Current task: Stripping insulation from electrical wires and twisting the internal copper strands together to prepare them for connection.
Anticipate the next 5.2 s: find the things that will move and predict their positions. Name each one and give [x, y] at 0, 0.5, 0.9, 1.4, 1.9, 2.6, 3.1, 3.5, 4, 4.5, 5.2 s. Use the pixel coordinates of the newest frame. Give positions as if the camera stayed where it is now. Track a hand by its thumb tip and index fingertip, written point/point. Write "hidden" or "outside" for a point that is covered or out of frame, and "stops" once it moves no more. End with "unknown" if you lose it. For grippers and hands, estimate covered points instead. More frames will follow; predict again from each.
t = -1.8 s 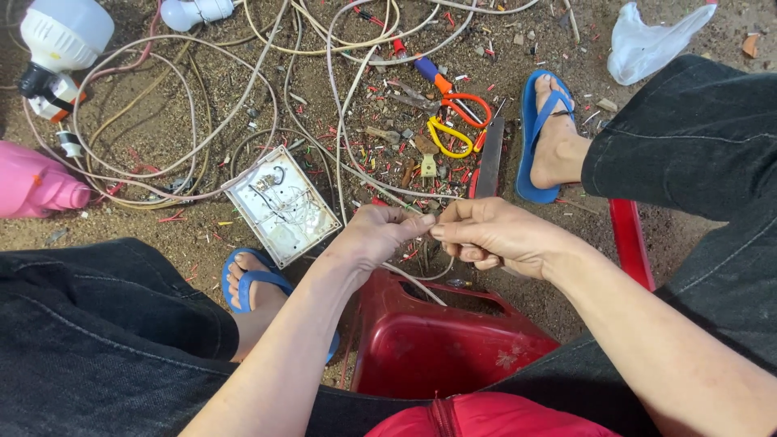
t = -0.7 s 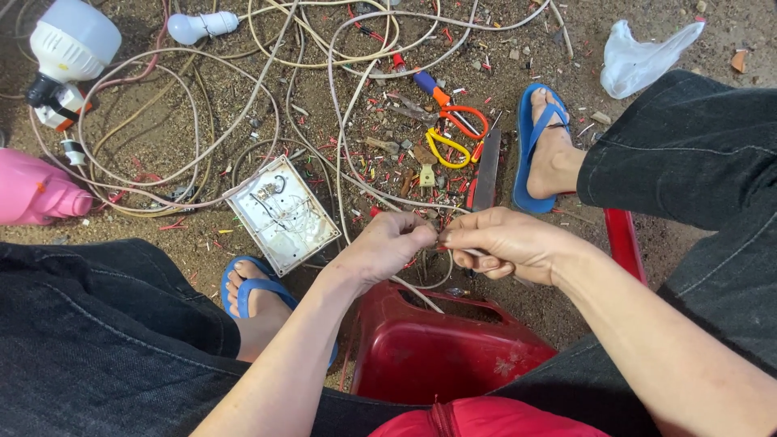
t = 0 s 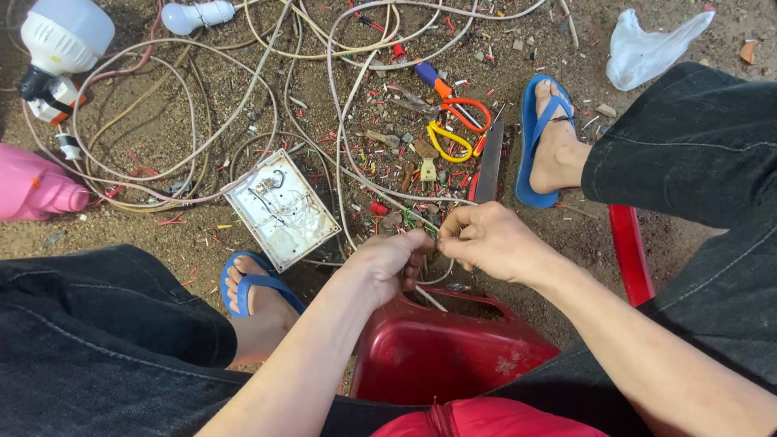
white electrical cable with stripped green and yellow wires: [442, 243] [443, 233] [446, 226] [438, 236] [432, 243] [438, 235] [421, 238] [422, 231] [424, 223] [410, 210] [402, 216]
left hand: [430, 241]/[428, 251] [433, 239]/[428, 247] [432, 234]/[437, 227] [423, 244]/[426, 248] [422, 246]/[414, 256] [422, 237]/[424, 235] [412, 240]/[415, 254] [412, 238]/[408, 242] [406, 229]/[413, 224] [398, 205]/[394, 212] [395, 212]/[378, 200]
right hand: [439, 249]/[443, 251] [442, 242]/[444, 242] [452, 231]/[458, 237] [442, 242]/[443, 246] [438, 249]/[436, 252] [438, 237]/[444, 249] [431, 255]/[425, 252] [429, 248]/[428, 246] [424, 226]/[428, 231] [410, 201]/[412, 214] [407, 208]/[408, 223]

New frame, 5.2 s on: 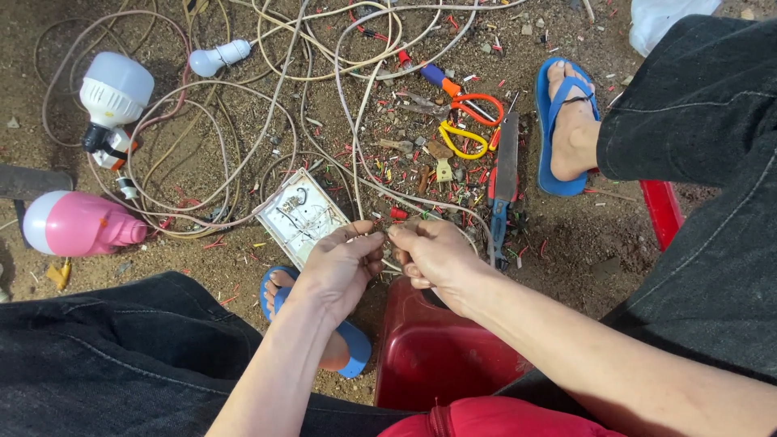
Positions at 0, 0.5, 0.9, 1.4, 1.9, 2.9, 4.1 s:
white electrical cable with stripped green and yellow wires: [391, 237] [388, 236] [381, 235] [390, 230] [385, 236] [400, 192] [402, 200]
left hand: [384, 234]/[372, 223] [383, 230]/[376, 222] [372, 228]/[364, 229] [356, 212]/[357, 216] [375, 224]/[379, 226] [342, 178]/[345, 162] [363, 170]/[371, 168]
right hand: [393, 230]/[394, 244] [389, 226]/[387, 236] [382, 225]/[380, 235] [390, 220]/[388, 232] [378, 223]/[386, 252] [400, 186]/[396, 181] [392, 192]/[394, 187]

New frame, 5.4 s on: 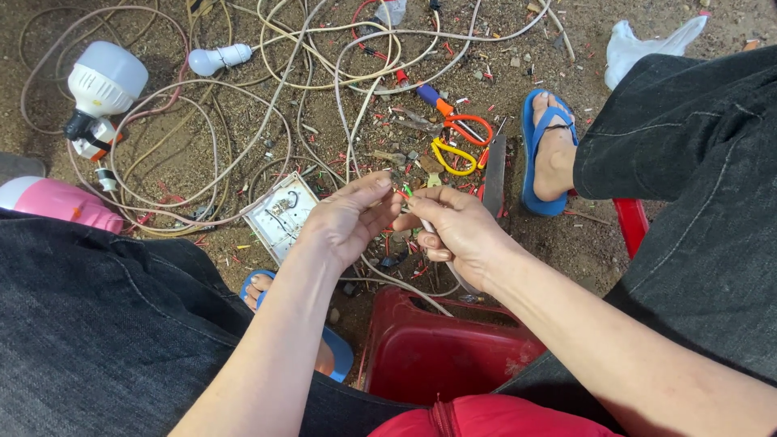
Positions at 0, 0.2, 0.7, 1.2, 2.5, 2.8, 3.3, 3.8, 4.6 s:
white electrical cable with stripped green and yellow wires: [416, 210] [418, 210] [416, 207] [429, 213] [427, 219] [429, 226] [440, 220] [443, 210] [442, 208]
white plastic electrical box: [288, 221] [288, 221] [288, 221] [288, 221] [288, 221] [288, 221] [288, 221] [288, 221] [304, 225]
left hand: [388, 180]/[384, 175] [390, 182]/[386, 176] [397, 189]/[397, 188] [407, 194]/[408, 193] [413, 209]/[413, 206] [417, 216]/[417, 216] [417, 214]/[422, 217] [331, 278]/[342, 285] [326, 280]/[332, 279]
right hand: [412, 199]/[413, 199] [413, 199]/[415, 199] [413, 202]/[417, 204] [416, 207]/[420, 205] [421, 216]/[414, 217] [423, 226]/[423, 222] [433, 218]/[431, 216] [437, 207]/[435, 206] [435, 206]/[433, 208]

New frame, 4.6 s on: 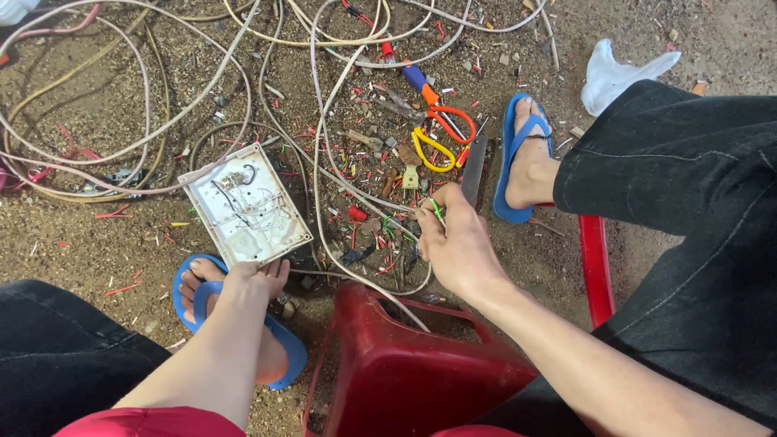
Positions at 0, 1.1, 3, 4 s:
white electrical cable with stripped green and yellow wires: [431, 216] [425, 215] [439, 202] [589, 218]
white plastic electrical box: [245, 206] [239, 196] [199, 184] [199, 184]
left hand: [253, 263]/[259, 261] [238, 251]/[227, 251] [191, 269]/[189, 277] [392, 273]/[397, 255]
right hand: [425, 214]/[420, 214] [420, 213]/[413, 213] [432, 201]/[431, 199] [630, 92]/[640, 89]

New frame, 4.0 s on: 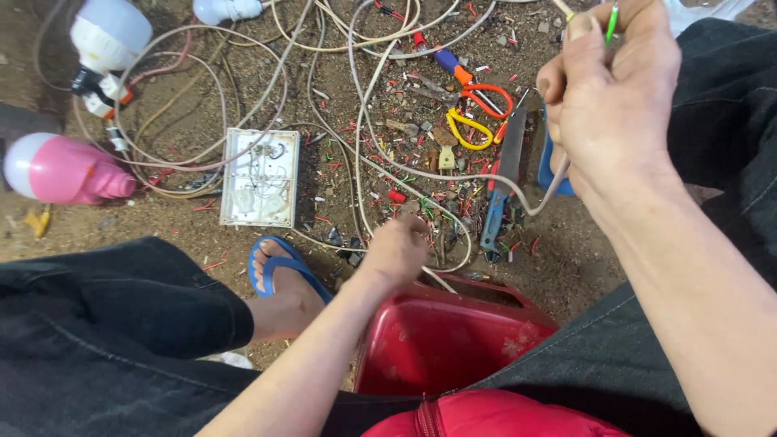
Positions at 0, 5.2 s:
white electrical cable with stripped green and yellow wires: [563, 164] [657, 142]
left hand: [413, 247]/[422, 232] [384, 217]/[398, 201]
right hand: [582, 20]/[590, 13] [693, 27]/[688, 56]

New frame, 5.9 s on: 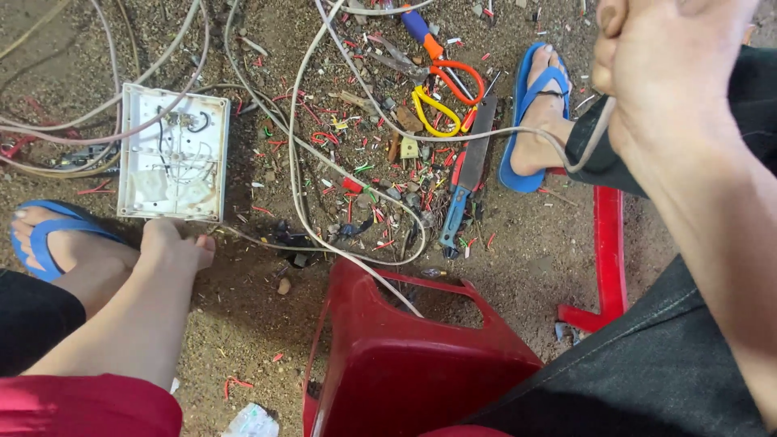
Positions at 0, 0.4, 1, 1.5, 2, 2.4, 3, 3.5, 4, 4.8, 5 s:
white electrical cable with stripped green and yellow wires: [597, 131] [587, 138] [563, 154] [560, 152] [556, 147] [551, 146] [553, 146] [539, 128] [534, 120] [533, 135] [541, 143]
white plastic electrical box: [174, 153] [178, 153] [210, 158] [210, 150] [208, 148] [208, 147] [208, 147] [208, 147] [207, 139] [217, 151] [215, 151]
left hand: [174, 226]/[178, 223] [194, 216]/[202, 212] [248, 207]/[242, 227] [242, 191]/[230, 194] [255, 193]/[246, 198] [190, 206]/[190, 210] [204, 202]/[200, 201] [252, 181]/[243, 183] [245, 184]/[243, 184] [160, 158]/[156, 163] [164, 193]/[162, 200]
right hand: outside/[618, 9] outside/[597, 13] outside/[564, 26] [561, 14]/outside [553, 11]/[543, 35] outside/[537, 4] [545, 3]/[539, 13] [553, 7]/outside [545, 3]/outside [539, 5]/outside [552, 22]/[564, 14]

